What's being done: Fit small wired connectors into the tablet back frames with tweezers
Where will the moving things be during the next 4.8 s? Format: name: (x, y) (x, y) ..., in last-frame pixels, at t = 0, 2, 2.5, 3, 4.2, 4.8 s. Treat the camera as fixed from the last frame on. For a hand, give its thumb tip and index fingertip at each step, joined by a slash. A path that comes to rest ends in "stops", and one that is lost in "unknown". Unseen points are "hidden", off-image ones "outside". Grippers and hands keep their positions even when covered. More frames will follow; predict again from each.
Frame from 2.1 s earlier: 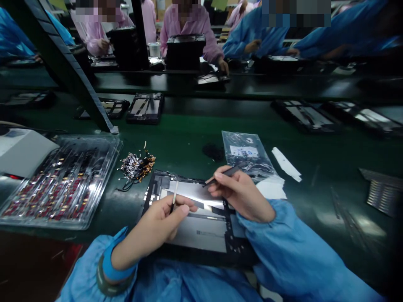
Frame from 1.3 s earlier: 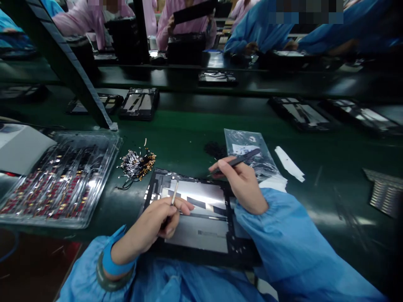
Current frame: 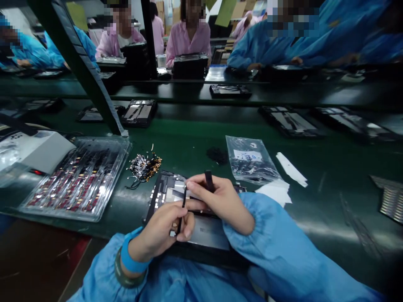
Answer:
black tweezers: (209, 182) (226, 187) (206, 199) (204, 198) (205, 199) (215, 200)
thin flex cable connector: (184, 200) (211, 182) hidden hidden (204, 181) (210, 184)
left hand: (188, 207)/(206, 206) (61, 231)/(46, 251) unknown
right hand: (190, 183)/(187, 185) (223, 183)/(217, 182) (215, 190)/(206, 187) (215, 189)/(207, 189) (217, 187)/(206, 186) (230, 195)/(215, 190)

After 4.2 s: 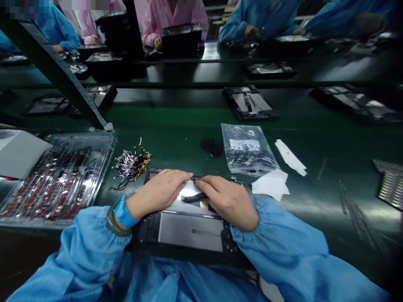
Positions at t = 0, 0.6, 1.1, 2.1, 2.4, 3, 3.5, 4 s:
black tweezers: (196, 198) (207, 199) (209, 205) (267, 213) (252, 208) (269, 220) (260, 211) (263, 213)
black tablet frame with screen: (189, 214) (189, 214) (189, 214) (189, 214) (197, 215) (205, 178) (159, 184) (162, 177)
black foam separator sheet: hidden hidden hidden hidden hidden (232, 227) (221, 213) (224, 213)
thin flex cable connector: (195, 179) (202, 181) (202, 182) (208, 183) (207, 182) (177, 147) hidden hidden
left hand: (185, 186)/(193, 178) (180, 186)/(197, 183) (182, 189)/(196, 184) (189, 185)/(197, 177) (191, 178)/(186, 178) (166, 147)/(153, 159) (193, 201)/(179, 218) (198, 198)/(180, 215)
right hand: (208, 185)/(197, 183) (223, 193)/(207, 187) (220, 193)/(209, 187) (257, 202)/(251, 192) (239, 201)/(239, 207) (280, 201)/(241, 206) (235, 207)/(224, 201) (235, 209)/(225, 201)

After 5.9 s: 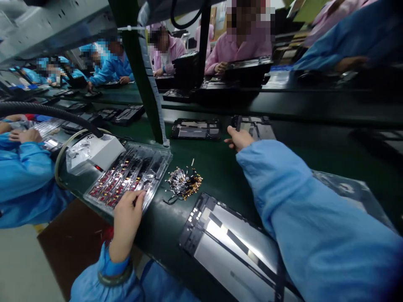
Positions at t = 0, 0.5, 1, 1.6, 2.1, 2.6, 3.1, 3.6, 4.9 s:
black tweezers: (238, 126) (194, 201) (198, 204) (286, 242) outside outside outside outside (302, 224)
thin flex cable connector: hidden (149, 190) (164, 205) (138, 214) (207, 210) (320, 205) (338, 205) (315, 198) (225, 191)
left hand: (143, 192)/(144, 194) (154, 186)/(156, 185) (171, 200)/(169, 198) (153, 225)/(145, 215) (218, 216)/(211, 215) (342, 234)/(321, 214) (331, 225)/(327, 218) (332, 210)/(329, 221) (238, 201)/(244, 208)
right hand: (225, 128)/(223, 132) (191, 191)/(182, 185) (194, 195)/(192, 200) (265, 230)/(256, 232) (376, 243)/(369, 251) outside (372, 245)/(370, 244) outside/(399, 263) (267, 213)/(271, 218)

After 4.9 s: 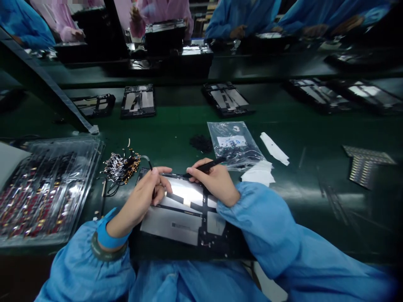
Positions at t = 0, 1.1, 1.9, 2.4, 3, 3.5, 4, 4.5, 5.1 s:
black tweezers: (208, 166) (182, 205) (235, 166) (222, 178) (185, 200) (187, 199) hidden hidden (244, 211)
black tablet frame with screen: (189, 214) (189, 214) (189, 214) (189, 214) (174, 210) (176, 212) (178, 212) (178, 212) (182, 214)
thin flex cable connector: (149, 164) (172, 181) (215, 173) (198, 176) (189, 179) (183, 181) (190, 181) (189, 181) (191, 184)
left hand: (158, 167)/(170, 171) (168, 183)/(170, 181) (58, 191)/(57, 197) unknown
right hand: (187, 168)/(192, 170) (177, 190)/(173, 195) (214, 161)/(213, 168) (206, 178)/(205, 177) (191, 188)/(185, 182) (192, 188)/(186, 182) (202, 193)/(192, 187) (200, 193)/(192, 187) (232, 203)/(229, 200)

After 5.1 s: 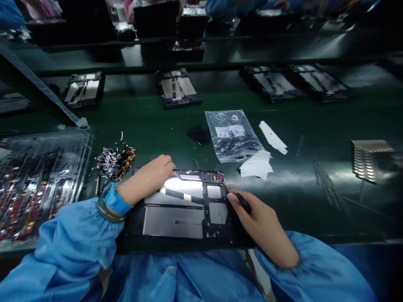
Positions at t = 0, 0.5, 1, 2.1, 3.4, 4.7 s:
black tweezers: (242, 202) (228, 194) (213, 188) (204, 192) (267, 215) (270, 212)
black tablet frame with screen: (181, 208) (186, 219) (184, 222) (181, 223) (146, 178) (175, 163)
left hand: (177, 174)/(174, 173) (176, 177)/(176, 175) (181, 190)/(186, 185) (178, 179)/(175, 182) (196, 176)/(184, 208) (193, 180)/(183, 211)
right hand: (231, 195)/(228, 192) (222, 186)/(218, 174) (207, 183)/(207, 187) (206, 183)/(204, 182) (242, 216)/(224, 197) (245, 210)/(229, 198)

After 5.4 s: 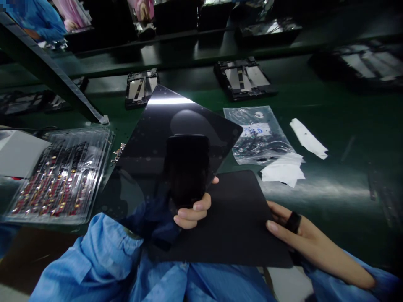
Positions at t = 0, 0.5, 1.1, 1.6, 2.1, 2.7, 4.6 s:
black tweezers: (293, 224) (292, 223) (309, 180) hidden hidden (235, 106) (303, 209)
black tablet frame with screen: (167, 168) (169, 169) (206, 222) (201, 198) (201, 198) (201, 198) (207, 230)
black foam separator sheet: (236, 220) (236, 220) hidden hidden hidden hidden (290, 216)
thin flex cable connector: hidden hidden (210, 188) (208, 181) (208, 181) (208, 181) (185, 167)
black tablet frame with silver panel: (142, 87) (142, 87) (142, 87) (127, 82) (125, 81) (189, 73) hidden
black tablet frame with silver panel: (244, 80) (244, 80) (244, 80) (244, 80) (225, 22) hidden hidden
left hand: (217, 176)/(199, 207) (216, 179)/(198, 207) (197, 183)/(199, 170) (123, 94)/(112, 91) (112, 83)/(113, 89) (150, 98)/(151, 110) (158, 190)/(147, 185)
right hand: (261, 218)/(243, 204) (258, 219)/(240, 203) (309, 168)/(260, 176) unknown

